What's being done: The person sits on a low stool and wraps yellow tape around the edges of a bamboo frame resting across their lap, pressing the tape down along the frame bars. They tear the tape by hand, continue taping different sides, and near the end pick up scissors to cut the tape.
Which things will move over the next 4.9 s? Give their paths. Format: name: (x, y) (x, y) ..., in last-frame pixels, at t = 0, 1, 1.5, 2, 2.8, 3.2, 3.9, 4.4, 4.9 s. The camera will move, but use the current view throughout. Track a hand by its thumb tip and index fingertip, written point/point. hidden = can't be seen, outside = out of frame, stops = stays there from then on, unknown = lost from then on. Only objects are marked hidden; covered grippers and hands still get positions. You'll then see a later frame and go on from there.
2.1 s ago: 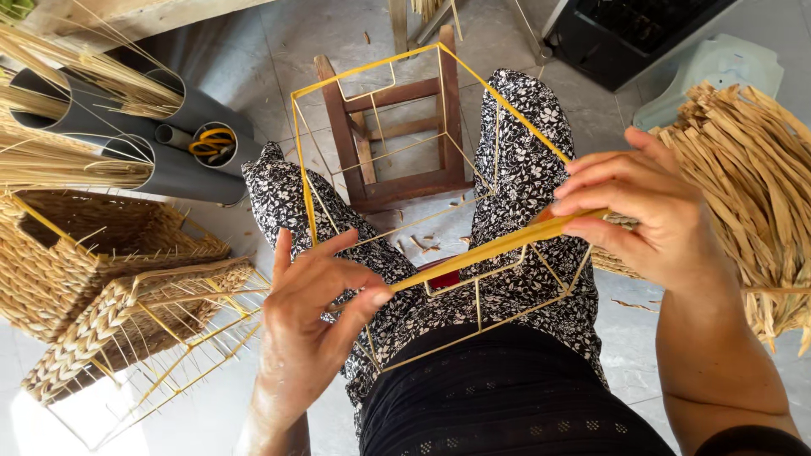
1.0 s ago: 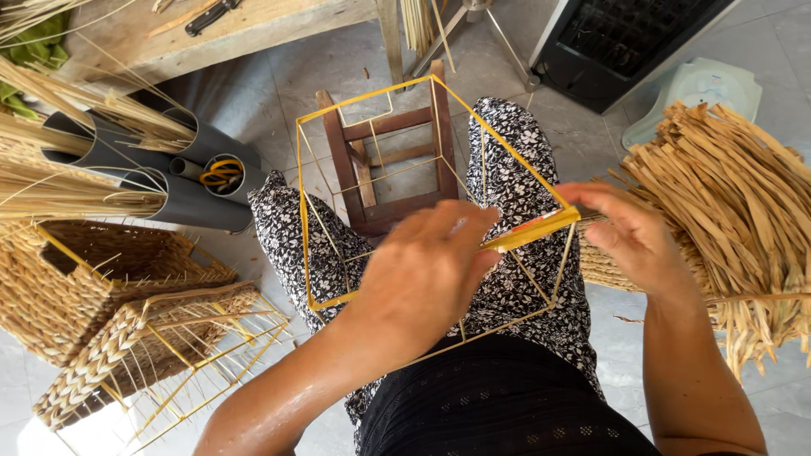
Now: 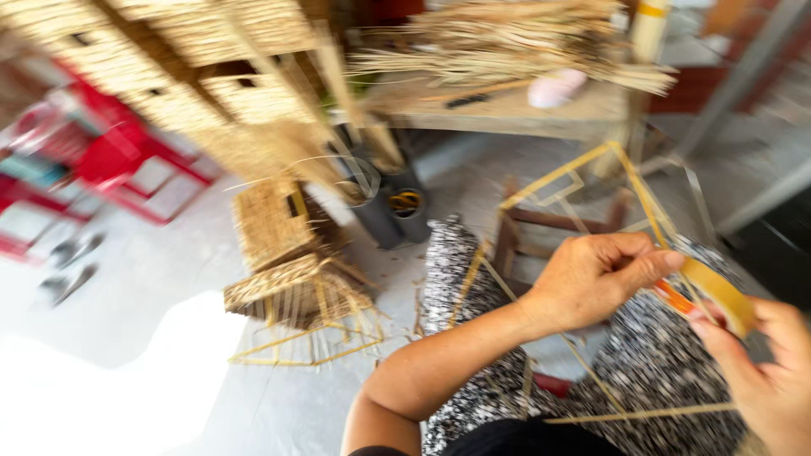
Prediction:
rectangular wire basket frame: (596, 285) (584, 268) (591, 268) (596, 269) (603, 269) (607, 272) (610, 270) (601, 278) (596, 289)
roll of yellow tape: (705, 295) (609, 245) (704, 281) outside (748, 307) (782, 302) (742, 306) (704, 303) (712, 320)
left hand: (676, 264)/(651, 294) (539, 262)/(540, 256) (541, 267)/(535, 277) (526, 287)/(520, 287) (537, 270)/(551, 257) (551, 277)/(553, 270) (558, 271)/(546, 255) (607, 271)/(575, 268) (719, 284)/(704, 262)
right hand: (704, 326)/(716, 315) (615, 257)/(608, 224) (706, 298)/(690, 264) (798, 343)/outside (743, 311)/(727, 286) (793, 325)/(775, 300) (722, 306)/(716, 285) (699, 287)/(711, 283) (683, 340)/(679, 329)

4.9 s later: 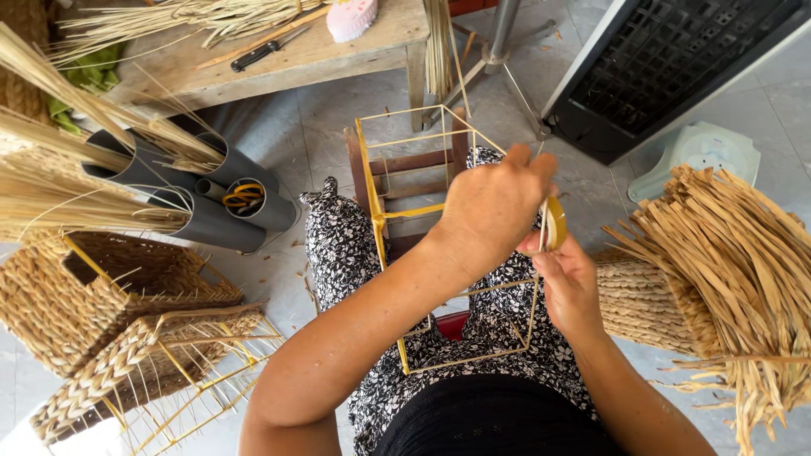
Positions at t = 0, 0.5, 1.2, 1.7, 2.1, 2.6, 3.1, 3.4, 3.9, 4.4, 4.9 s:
rectangular wire basket frame: (450, 241) (404, 245) (442, 241) (416, 236) (424, 236) (446, 240) (448, 241) (445, 240) (439, 240) (434, 233) (433, 236)
roll of yellow tape: (553, 224) (492, 219) (401, 282) (387, 272) (558, 232) (633, 233) (608, 233) (574, 232) (590, 235) (566, 239) (546, 242)
left hand: (549, 196)/(531, 180) (463, 208)/(446, 215) (355, 296)/(346, 290) (351, 294)/(356, 291) (359, 314)/(354, 313) (345, 318)/(340, 317) (342, 323)/(335, 307) (346, 315)/(341, 300) (407, 300)/(401, 270) (426, 303)/(415, 289) (424, 290)/(415, 283)
right hand: (537, 252)/(531, 241) (489, 269)/(494, 251) (425, 302)/(409, 276) (395, 297)/(378, 261) (586, 271)/(553, 227) (624, 256)/(630, 227) (592, 252)/(597, 223) (584, 243)/(578, 228) (466, 288)/(458, 270) (469, 276)/(453, 262) (473, 268)/(458, 251)

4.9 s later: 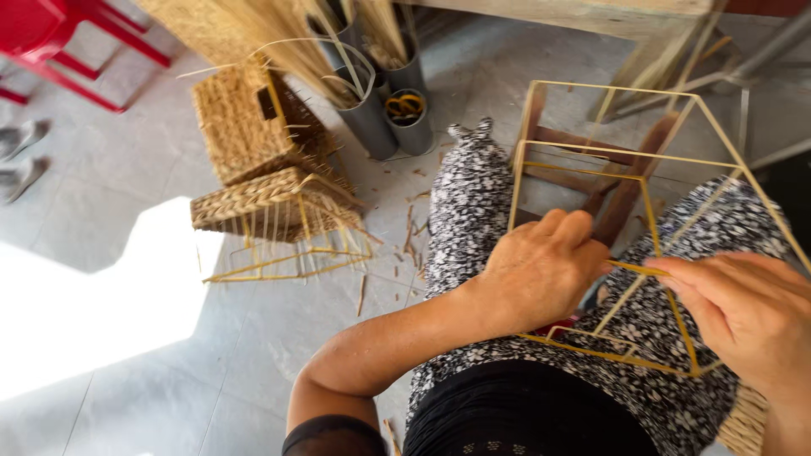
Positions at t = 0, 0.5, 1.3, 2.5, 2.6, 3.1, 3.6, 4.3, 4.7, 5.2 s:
rectangular wire basket frame: (640, 228) (668, 240) (663, 240) (654, 258) (660, 252) (647, 244) (604, 252) (593, 253) (602, 254) (645, 244)
roll of yellow tape: (771, 300) (735, 293) (763, 326) (541, 263) (549, 272) (786, 403) outside outside outside outside
left hand: (601, 275)/(593, 264) (602, 280)/(617, 247) (808, 346)/(788, 326) (486, 246)/(491, 235) (486, 254)/(493, 237) (478, 259)/(477, 247) (435, 263)/(436, 256) (429, 251)/(427, 249) (435, 250)/(428, 252) (448, 251)/(451, 250)
right hand: (662, 282)/(657, 256) (807, 321)/outside (754, 309)/(763, 296) (565, 287)/(582, 249) (570, 307)/(581, 265) outside/(801, 433) outside outside outside (779, 344)/(782, 331)

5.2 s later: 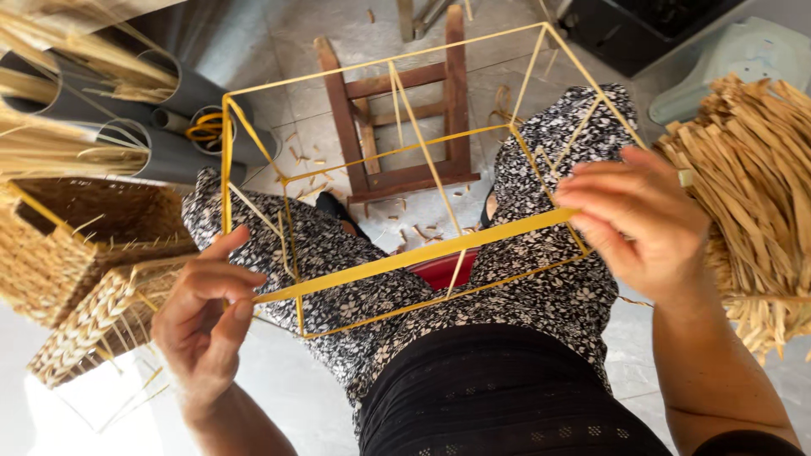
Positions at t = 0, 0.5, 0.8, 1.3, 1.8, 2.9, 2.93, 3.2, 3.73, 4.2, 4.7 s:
rectangular wire basket frame: (418, 184) (420, 184) (416, 186) (416, 187) (424, 177) (421, 159) (418, 157) (412, 157) (457, 235) (428, 227) (417, 236)
roll of yellow tape: (653, 184) (610, 194) (620, 197) (630, 193) (653, 187) (572, 176) (570, 176) (654, 211) (562, 295) (429, 292) (571, 286)
left hand: (244, 298)/(248, 294) (254, 286)/(254, 292) (269, 283)/(276, 276) (313, 276)/(303, 266) (399, 263)/(367, 280) (625, 209)/(625, 200) (625, 207)/(624, 200) (638, 229)/(624, 219) (522, 349)/(481, 319) (369, 292)/(361, 269) (327, 316)/(319, 297)
right hand: (568, 209)/(565, 197) (423, 268)/(413, 247) (427, 267)/(432, 256) (423, 257)/(434, 250) (504, 237)/(496, 216) (615, 221)/(626, 184) (614, 221)/(625, 186) (642, 221)/(652, 197) (577, 292)/(601, 267) (444, 312)/(471, 291) (646, 360)/(587, 281)

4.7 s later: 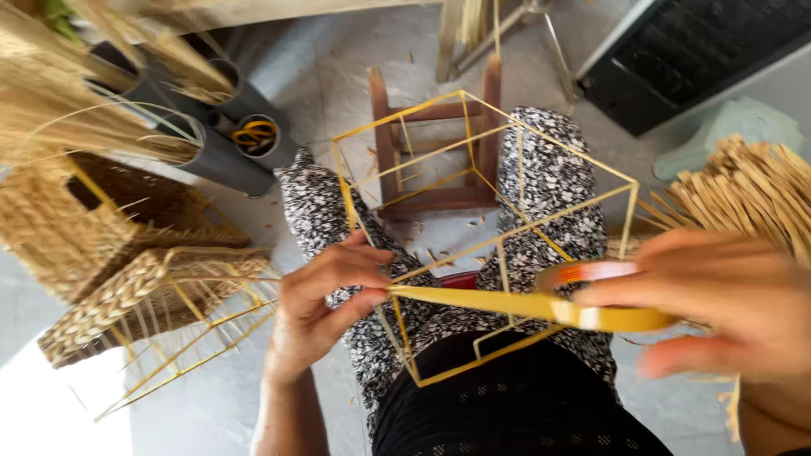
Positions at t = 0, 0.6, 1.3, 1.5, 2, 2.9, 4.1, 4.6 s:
rectangular wire basket frame: (475, 234) (481, 236) (474, 236) (477, 234) (475, 236) (474, 237) (479, 201) (461, 190)
roll of yellow tape: (606, 295) (686, 189) (648, 173) (638, 179) (624, 186) (608, 195) (378, 217) (527, 221)
left hand: (385, 299)/(381, 281) (374, 294)/(371, 289) (375, 291)/(385, 277) (402, 288)/(399, 276) (473, 256)/(471, 236) (603, 203)/(601, 177) (338, 227)/(343, 213) (335, 236)/(335, 222)
right hand: (673, 365)/(622, 290) (673, 216)/(676, 188) (630, 207)/(603, 196) (594, 219)/(606, 197) (587, 213)/(605, 200) (600, 212)/(591, 192) (405, 226)/(399, 195) (557, 277)/(540, 230)

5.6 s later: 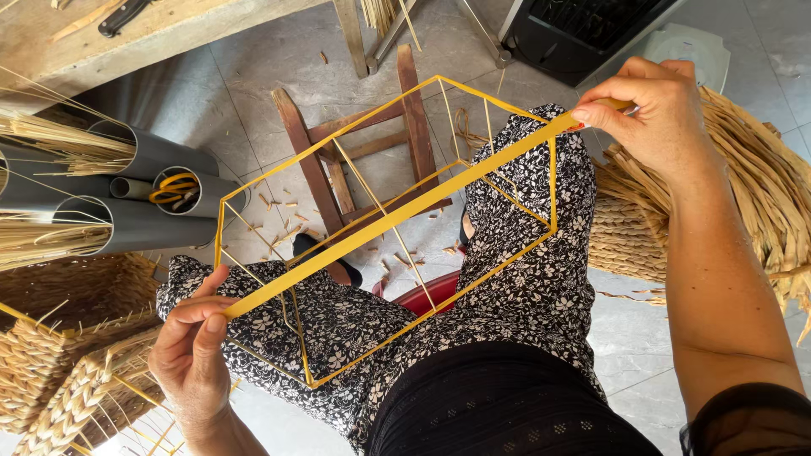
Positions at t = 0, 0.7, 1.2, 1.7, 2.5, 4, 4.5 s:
rectangular wire basket frame: (387, 228) (377, 227) (384, 223) (386, 221) (392, 217) (368, 195) (382, 194)
roll of yellow tape: (602, 111) (485, 177) (508, 143) (532, 128) (561, 149) (557, 170) (589, 167)
left hand: (218, 316)/(226, 312) (227, 305)/(235, 302) (228, 300)/(228, 293) (254, 304)/(260, 315) (352, 270)/(342, 261) (556, 184)/(546, 174) (560, 179)/(559, 170)
right hand: (574, 115)/(586, 112) (480, 155)/(468, 149) (352, 252)/(350, 245) (352, 260)/(353, 252) (448, 218)/(446, 208) (552, 190)/(542, 165) (570, 179)/(593, 157)

